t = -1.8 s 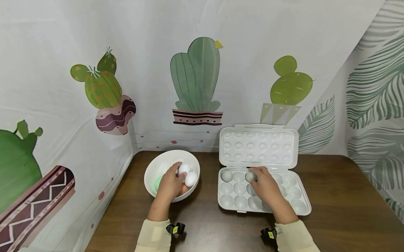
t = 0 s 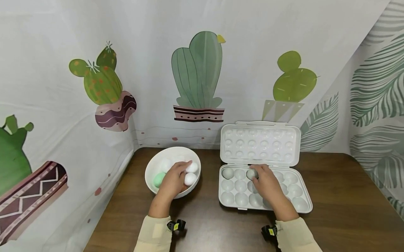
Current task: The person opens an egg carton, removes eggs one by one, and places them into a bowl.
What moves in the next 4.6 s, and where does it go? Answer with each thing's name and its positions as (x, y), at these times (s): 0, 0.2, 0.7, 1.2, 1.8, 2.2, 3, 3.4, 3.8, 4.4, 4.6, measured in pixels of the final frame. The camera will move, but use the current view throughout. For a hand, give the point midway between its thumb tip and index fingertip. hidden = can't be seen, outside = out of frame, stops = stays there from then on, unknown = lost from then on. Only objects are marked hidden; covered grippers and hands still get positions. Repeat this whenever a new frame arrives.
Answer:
pale gray-green egg: (251, 174) (251, 173) (252, 174) (252, 175) (251, 174) (251, 175) (252, 170) (249, 168) (246, 168) (233, 175) (230, 178)
left hand: (184, 166) (184, 166) (184, 166) (184, 168) (184, 170) (184, 168) (186, 162) (196, 164) (205, 167) (220, 176) (222, 178)
right hand: (247, 171) (247, 171) (247, 171) (247, 172) (247, 172) (247, 172) (246, 168) (243, 167) (239, 167) (226, 173) (224, 175)

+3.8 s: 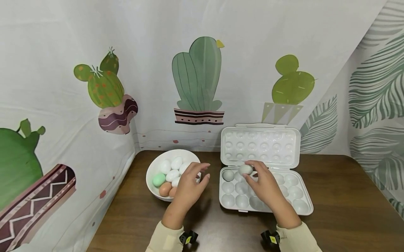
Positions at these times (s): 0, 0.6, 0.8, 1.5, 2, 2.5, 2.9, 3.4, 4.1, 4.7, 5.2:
pale gray-green egg: (246, 170) (233, 176) (230, 179) (227, 183) (227, 183) (224, 181) (218, 177) (210, 173) (200, 170) (186, 167) (183, 170)
left hand: (205, 169) (220, 178) (222, 180) (223, 182) (223, 182) (222, 179) (217, 176) (209, 172) (200, 168) (185, 166) (181, 168)
right hand: (239, 169) (227, 175) (224, 176) (221, 178) (221, 179) (221, 176) (224, 173) (223, 174) stops

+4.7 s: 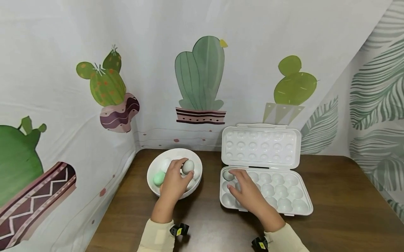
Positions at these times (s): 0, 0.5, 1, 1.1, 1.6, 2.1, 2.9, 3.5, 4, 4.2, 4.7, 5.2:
left hand: (186, 165) (181, 167) (180, 169) (180, 169) (179, 167) (181, 167) (184, 171) (183, 168) (185, 163) (188, 162) (198, 166) (207, 171)
right hand: (224, 178) (224, 176) (222, 174) (222, 174) (224, 173) (224, 174) (223, 173) (223, 174) (225, 172) (226, 170) (223, 168) (219, 170)

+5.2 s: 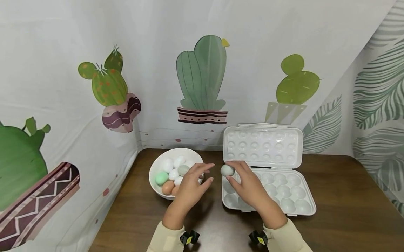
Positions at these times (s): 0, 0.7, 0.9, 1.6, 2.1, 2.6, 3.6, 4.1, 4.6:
pale gray-green egg: (227, 171) (221, 176) (220, 176) (218, 176) (204, 169) (189, 167) (173, 172) stops
left hand: (209, 171) (216, 175) (216, 175) (214, 176) (202, 167) (187, 165) (169, 171) stops

